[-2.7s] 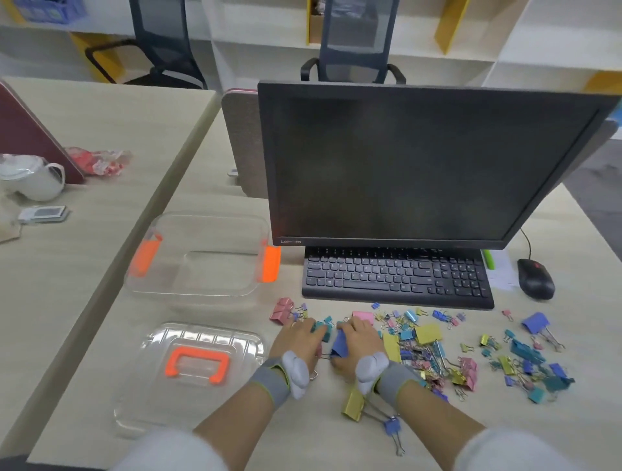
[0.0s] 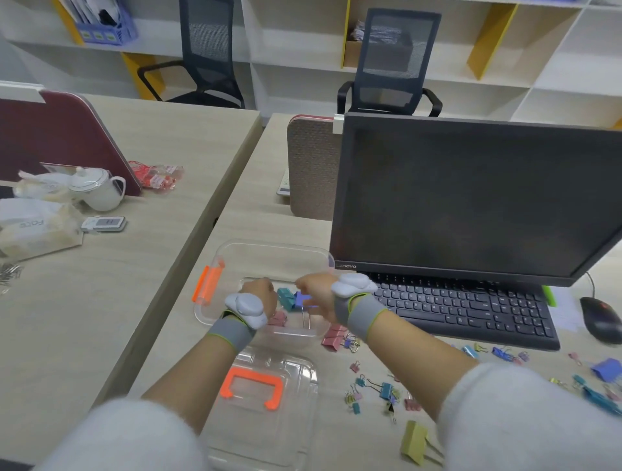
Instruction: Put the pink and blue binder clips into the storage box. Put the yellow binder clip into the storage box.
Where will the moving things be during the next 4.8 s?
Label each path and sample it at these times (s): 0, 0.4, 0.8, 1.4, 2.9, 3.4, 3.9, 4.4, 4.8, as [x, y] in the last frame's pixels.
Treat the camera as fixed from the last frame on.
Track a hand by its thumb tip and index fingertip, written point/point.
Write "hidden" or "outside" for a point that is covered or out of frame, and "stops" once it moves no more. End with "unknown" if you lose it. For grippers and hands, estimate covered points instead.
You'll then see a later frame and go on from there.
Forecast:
bunch of large yellow binder clips: [445, 405] [445, 405] [445, 405] [446, 392] [458, 354] [424, 317] [324, 260] [285, 287] [291, 300]
left hand: [264, 291]/[269, 292] [368, 291]/[372, 294] [421, 407]/[411, 387] [420, 440]/[417, 402] [447, 363]/[430, 344] [424, 309]/[431, 314] [329, 248]/[336, 256] [288, 272]/[281, 277] [289, 288]/[276, 275]
right hand: [297, 291]/[294, 290] [387, 298]/[379, 301] [429, 377]/[424, 373] [439, 398]/[448, 366] [471, 360]/[491, 359] [442, 308]/[434, 312] [322, 246]/[329, 250] [283, 263]/[278, 279] [297, 265]/[299, 286]

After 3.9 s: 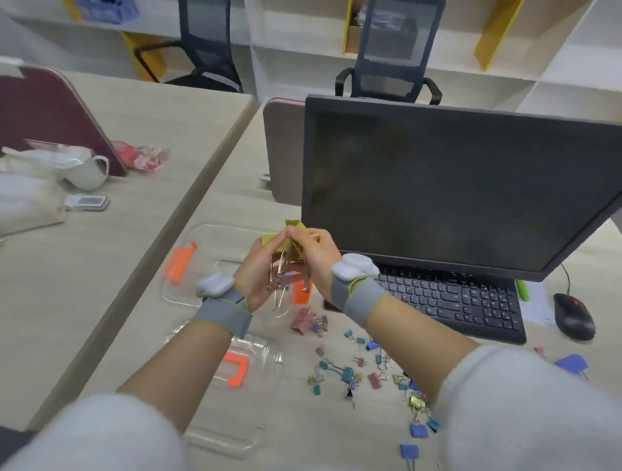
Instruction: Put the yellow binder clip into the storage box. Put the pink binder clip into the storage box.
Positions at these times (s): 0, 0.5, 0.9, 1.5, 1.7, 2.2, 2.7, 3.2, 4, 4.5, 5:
bunch of large yellow binder clips: [287, 243] [255, 271] [262, 284] [260, 279] stops
bunch of large pink binder clips: [302, 321] [302, 321] [302, 321] [302, 321] [317, 325] [355, 335] [393, 345] [366, 349] [345, 283] [259, 255] [261, 282]
left hand: [290, 231]/[301, 240] [255, 255]/[251, 260] [258, 271]/[249, 258] [281, 255]/[289, 254] [325, 281]/[332, 284] [321, 343]/[325, 311] [322, 354]/[326, 339] [335, 345]/[339, 333] [336, 273]/[343, 271] [249, 253]/[253, 246] [257, 297]/[253, 288]
right hand: [284, 229]/[295, 234] [252, 246]/[247, 262] [266, 248]/[271, 270] [326, 266]/[319, 266] [337, 297]/[328, 296] [346, 356]/[352, 327] [347, 389]/[354, 345] [389, 360]/[390, 342] [354, 294]/[342, 279] [267, 255]/[264, 258] [247, 257]/[240, 284]

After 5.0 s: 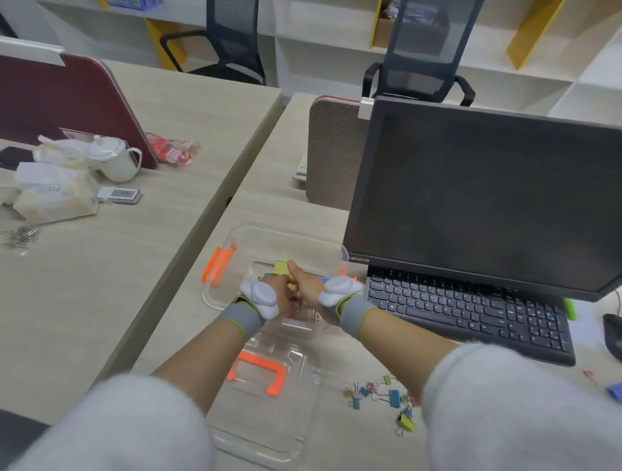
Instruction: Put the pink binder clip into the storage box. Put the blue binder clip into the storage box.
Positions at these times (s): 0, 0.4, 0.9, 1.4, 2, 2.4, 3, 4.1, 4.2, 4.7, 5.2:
bunch of large pink binder clips: [306, 291] [306, 311] stops
bunch of blue, teal and pink binder clips: outside outside outside outside outside outside [606, 431] [530, 378] [505, 360] [375, 278] [290, 288]
left hand: [296, 304]/[289, 293] [312, 276]/[309, 267] [438, 300]/[441, 294] [505, 372]/[501, 356] [537, 394]/[525, 363] [559, 391]/[542, 370] [547, 427]/[524, 413] [482, 350]/[491, 359] [462, 335]/[470, 342] [345, 265]/[351, 264] [276, 285]/[278, 276]
right hand: [290, 263]/[281, 290] [318, 249]/[302, 265] [453, 303]/[429, 309] [614, 424]/[599, 410] outside [587, 430]/[594, 414] [590, 410]/[581, 411] [532, 365]/[524, 367] [507, 351]/[496, 352] [387, 266]/[384, 272] [295, 278]/[297, 280]

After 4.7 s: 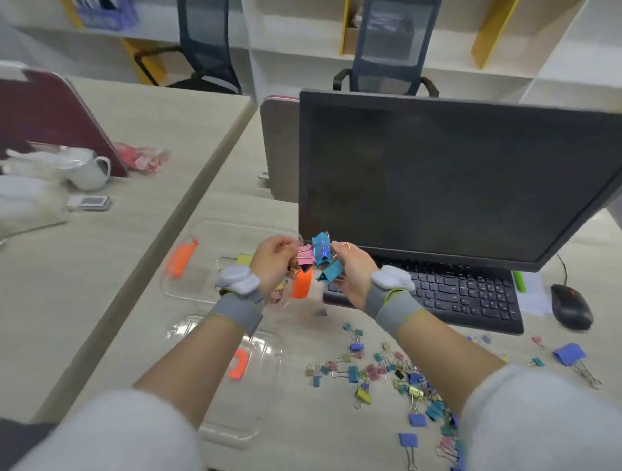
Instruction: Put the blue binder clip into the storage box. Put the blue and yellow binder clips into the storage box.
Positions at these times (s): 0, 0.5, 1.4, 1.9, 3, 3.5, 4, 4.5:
bunch of blue, teal and pink binder clips: [319, 256] [249, 277] [245, 283] stops
bunch of blue and yellow binder clips: [570, 354] [570, 354] [570, 354] [570, 354] [505, 370] [500, 367] [484, 363] [481, 359]
left hand: [293, 248]/[299, 246] [235, 275]/[239, 266] [309, 242]/[318, 240] [441, 289]/[444, 291] [467, 354]/[462, 343] [487, 355]/[496, 335] [479, 355]/[474, 348] [470, 349]/[464, 342]
right hand: [332, 246]/[328, 251] [252, 265]/[257, 269] [333, 238]/[323, 240] [476, 302]/[464, 301] [506, 367]/[504, 349] [490, 370]/[508, 346] [483, 358]/[493, 362] [480, 354]/[483, 345]

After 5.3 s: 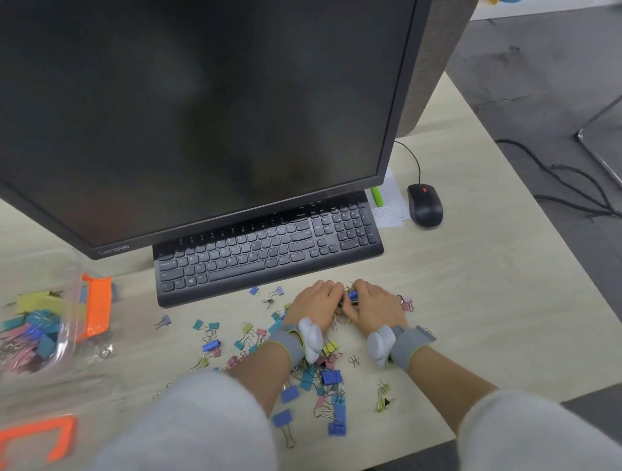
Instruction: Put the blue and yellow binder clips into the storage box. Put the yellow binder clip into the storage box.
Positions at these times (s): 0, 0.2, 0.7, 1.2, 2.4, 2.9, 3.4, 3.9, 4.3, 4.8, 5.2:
bunch of blue and yellow binder clips: [349, 298] [347, 294] [320, 276] [128, 286] [56, 339] stops
left hand: [335, 301]/[336, 295] [332, 298]/[330, 293] [301, 254]/[302, 272] [89, 251]/[116, 277] outside/[16, 291] [167, 259]/[182, 281] [288, 305]/[285, 296] [330, 325]/[324, 291] [360, 395]/[357, 329] [345, 362]/[337, 340] [338, 369]/[328, 364]
right hand: [346, 295]/[357, 292] [344, 284]/[356, 291] [317, 257]/[315, 272] [108, 259]/[106, 288] [25, 292]/[39, 303] [234, 267]/[232, 270] [399, 311]/[407, 294] [372, 340]/[373, 309] [361, 411]/[379, 334] [362, 352]/[379, 316] [370, 343]/[374, 335]

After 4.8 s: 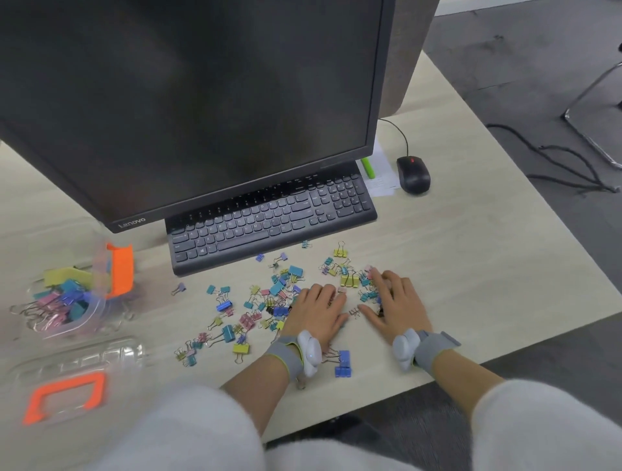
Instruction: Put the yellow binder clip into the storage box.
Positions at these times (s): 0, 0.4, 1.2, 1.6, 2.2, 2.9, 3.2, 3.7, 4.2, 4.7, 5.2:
handful of small assorted binder clips: [354, 309] [353, 299] [308, 275] [229, 261] [64, 278] [10, 321] stops
bunch of small teal, yellow and pink binder clips: [209, 334] [209, 334] [209, 334] [209, 334] [209, 334] [209, 334] [209, 334] [209, 334] [209, 334] [215, 322] [215, 311]
left hand: [346, 312]/[338, 295] [341, 320]/[331, 316] [286, 256]/[282, 276] [191, 245]/[199, 252] [20, 269]/[32, 267] outside/[13, 288] [29, 234]/[54, 247] [179, 258]/[187, 259] [199, 310]/[184, 284] [203, 306]/[191, 281] [202, 313]/[200, 317]
right hand: [361, 303]/[376, 272] [369, 297]/[372, 289] [303, 271]/[298, 282] [206, 256]/[204, 269] [26, 268]/[32, 280] outside/[12, 296] [60, 224]/[64, 247] [219, 247]/[219, 254] [204, 365]/[200, 291] [207, 333]/[209, 295] [224, 317]/[223, 308]

